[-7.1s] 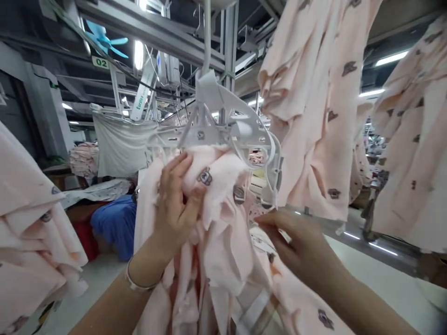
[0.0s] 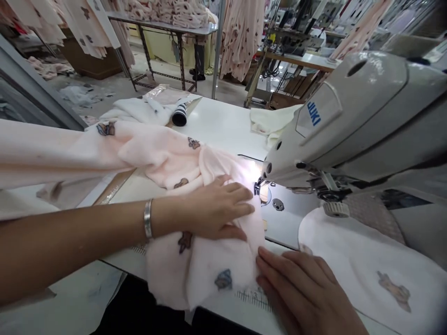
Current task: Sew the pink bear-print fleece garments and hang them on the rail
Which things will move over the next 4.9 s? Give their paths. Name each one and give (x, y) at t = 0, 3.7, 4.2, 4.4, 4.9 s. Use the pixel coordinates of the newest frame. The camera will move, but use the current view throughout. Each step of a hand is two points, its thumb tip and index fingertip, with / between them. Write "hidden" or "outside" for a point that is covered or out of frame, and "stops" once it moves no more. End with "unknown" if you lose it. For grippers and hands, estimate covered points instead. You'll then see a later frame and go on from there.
pink bear-print fleece garment: (185, 177) (160, 190) (168, 189) (173, 188) (191, 188)
left hand: (248, 238)/(254, 215) (242, 187)/(244, 188) (260, 239)/(258, 202) (261, 240)/(262, 202) (279, 268)/(267, 247)

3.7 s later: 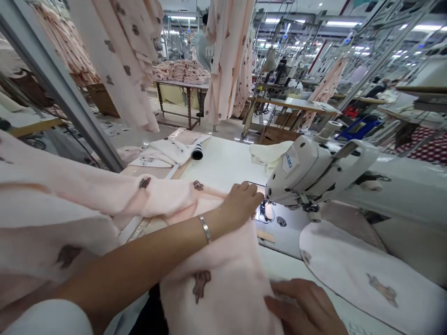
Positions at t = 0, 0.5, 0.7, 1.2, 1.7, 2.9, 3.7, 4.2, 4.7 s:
pink bear-print fleece garment: (189, 209) (197, 208) (201, 207) (217, 206) (213, 206) (197, 215) (161, 221) (167, 224) (210, 244)
left hand: (253, 206)/(255, 206) (272, 246)/(266, 217) (272, 247)/(270, 218) (289, 265)/(278, 251) (276, 301)/(270, 274) (254, 247)/(238, 233) (264, 320)/(249, 310) (249, 243)/(254, 253) (247, 206)/(251, 211)

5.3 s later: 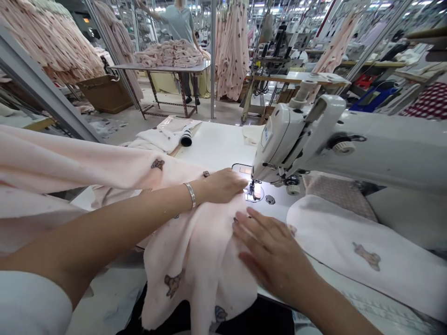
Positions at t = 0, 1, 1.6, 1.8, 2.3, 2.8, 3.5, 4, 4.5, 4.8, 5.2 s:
pink bear-print fleece garment: (196, 228) (182, 203) (187, 199) (185, 190) (189, 188) (192, 188) (196, 186) (199, 177) (200, 164) (197, 176) (195, 176)
left hand: (242, 190)/(236, 192) (236, 224)/(240, 216) (246, 244)/(249, 226) (244, 221)/(248, 208) (250, 215)/(251, 200) (247, 216)/(242, 218) (248, 208)/(248, 206) (241, 181)/(244, 184) (247, 160)/(249, 162) (235, 210)/(233, 210) (241, 216)/(235, 214)
right hand: (247, 247)/(236, 229) (249, 236)/(243, 237) (255, 203)/(258, 209) (264, 208)/(267, 211) (267, 194)/(269, 199) (267, 206)/(265, 204) (246, 246)/(241, 238) (245, 228)/(239, 215) (265, 205)/(257, 197) (249, 219)/(241, 210) (252, 212)/(248, 214)

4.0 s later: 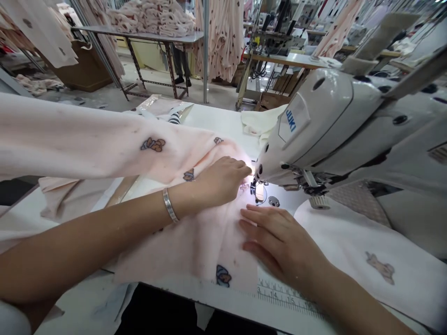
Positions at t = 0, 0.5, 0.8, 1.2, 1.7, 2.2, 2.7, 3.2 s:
pink bear-print fleece garment: (189, 177) (190, 158) (186, 175) (183, 175) (180, 175) (186, 169) (190, 165) (191, 166)
left hand: (241, 181)/(244, 184) (249, 155)/(251, 157) (235, 220)/(231, 219) (242, 227)/(234, 223) (239, 223)/(236, 218) (245, 203)/(246, 195) (249, 202)/(244, 204) (253, 205)/(246, 209)
right hand: (247, 243)/(240, 227) (271, 212)/(261, 202) (250, 229)/(241, 217) (256, 223)/(251, 225) (247, 230)/(241, 228) (256, 218)/(249, 212) (258, 215)/(250, 211) (281, 194)/(272, 194)

